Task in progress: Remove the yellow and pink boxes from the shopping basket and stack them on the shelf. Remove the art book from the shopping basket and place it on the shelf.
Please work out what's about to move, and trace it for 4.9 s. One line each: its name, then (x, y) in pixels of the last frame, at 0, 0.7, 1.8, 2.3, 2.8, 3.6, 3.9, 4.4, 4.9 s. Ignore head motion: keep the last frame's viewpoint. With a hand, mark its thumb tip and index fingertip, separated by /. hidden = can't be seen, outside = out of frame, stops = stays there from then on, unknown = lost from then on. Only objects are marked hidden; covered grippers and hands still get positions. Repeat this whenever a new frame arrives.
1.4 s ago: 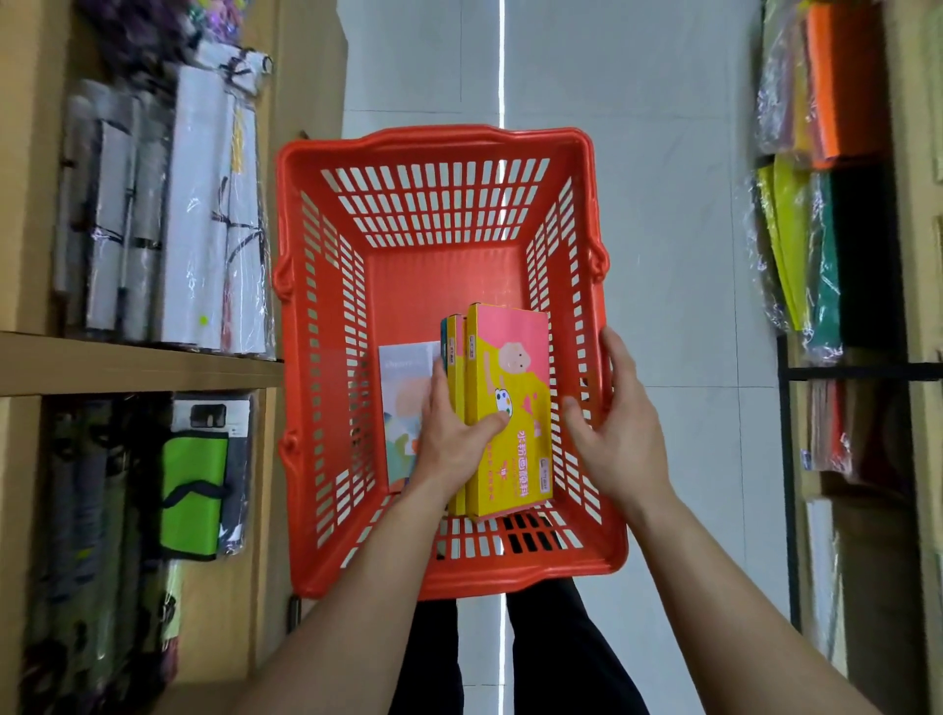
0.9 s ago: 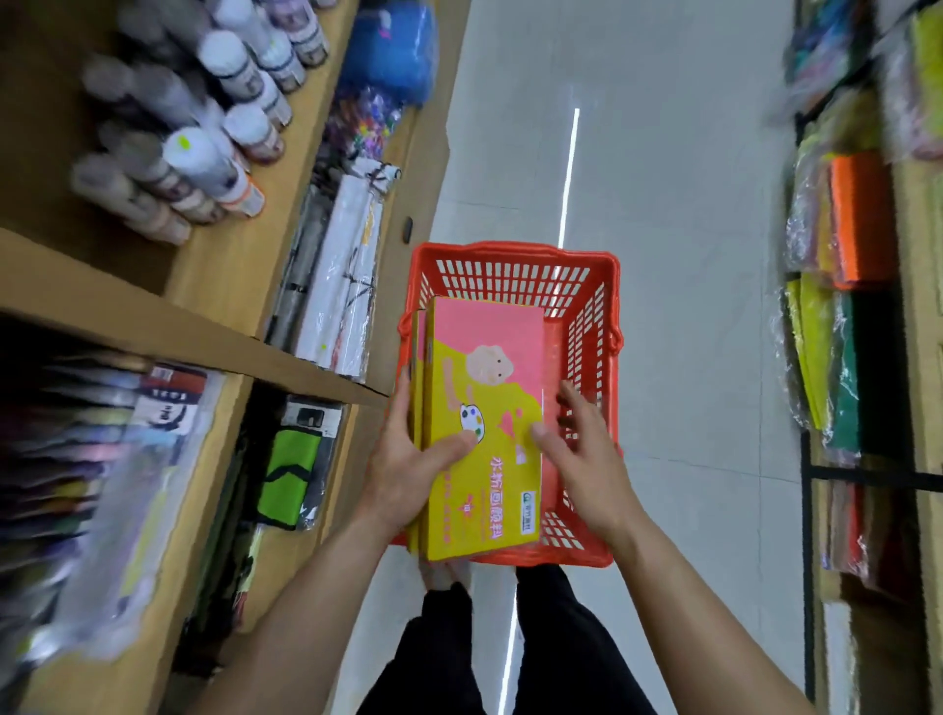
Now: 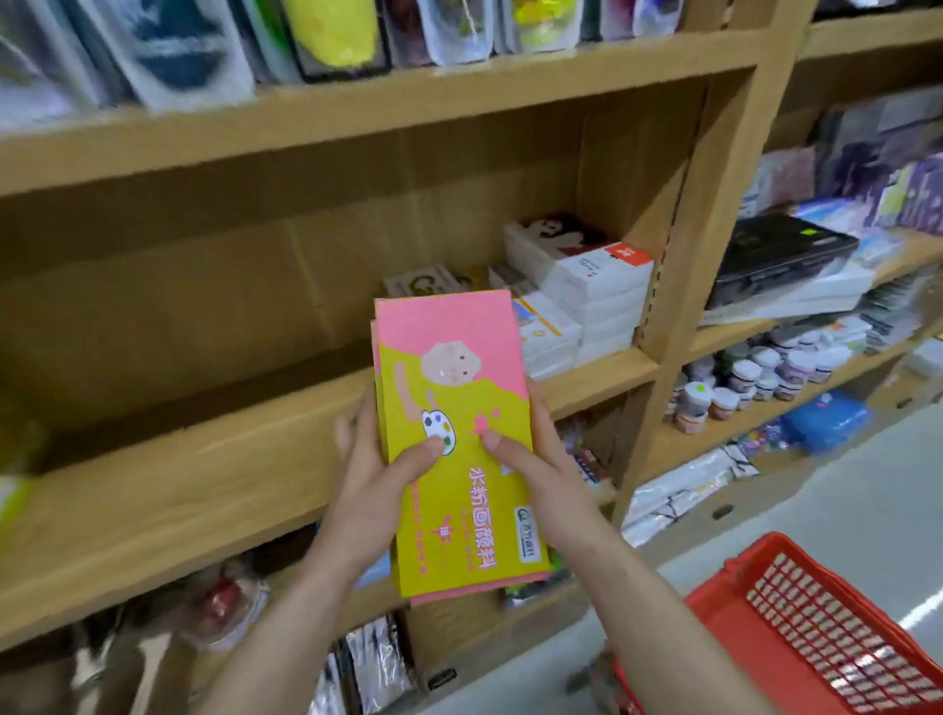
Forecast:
stack of yellow and pink boxes: (458, 444) (340, 420) (351, 370) (356, 368) (354, 375) stops
art book with colorful cover: (689, 709) (689, 709) (689, 709) (689, 709) (689, 709) outside (702, 714) outside (765, 589)
left hand: (436, 447)/(411, 384) (293, 405)/(302, 408) (335, 411)/(296, 374) (342, 411)/(304, 369) (576, 578)/(568, 555) (678, 660)/(678, 591) (682, 658)/(685, 589) (684, 665)/(684, 595) (704, 587)/(669, 515)
right hand: (476, 435)/(495, 373) (335, 392)/(342, 394) (401, 451)/(419, 396) (391, 461)/(427, 398) (639, 565)/(660, 547) outside outside outside (828, 603)/(840, 584)

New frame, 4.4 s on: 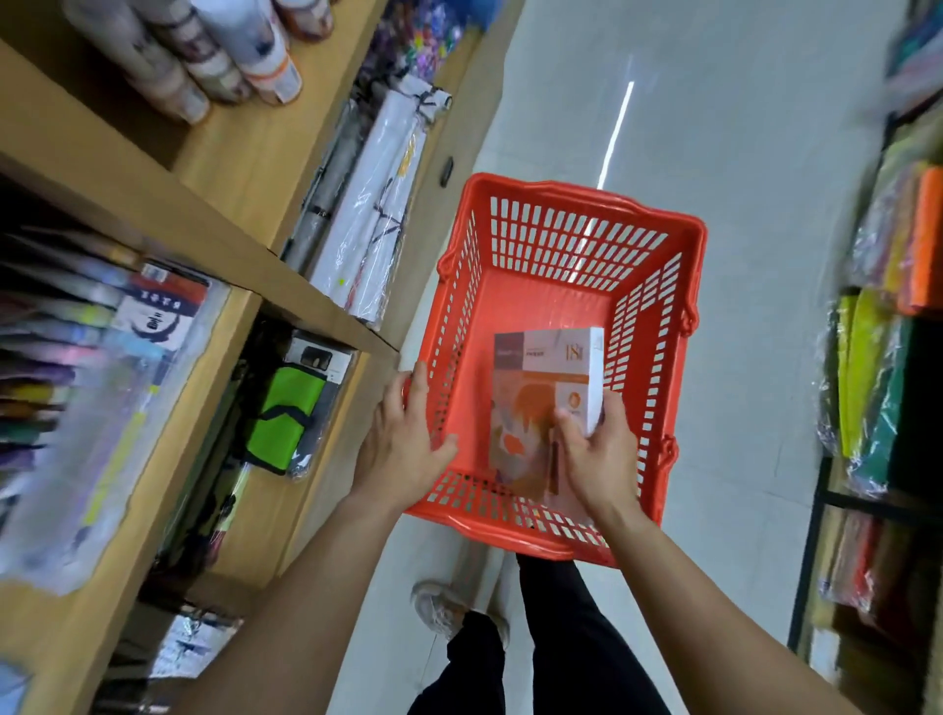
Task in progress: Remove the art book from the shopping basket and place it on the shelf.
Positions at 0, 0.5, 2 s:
art book with colorful cover: (545, 419) (340, 570) hidden
left hand: (456, 435)/(417, 359) (288, 554)/(174, 396) unknown
right hand: (563, 409)/(578, 396) (499, 451)/(503, 377) unknown

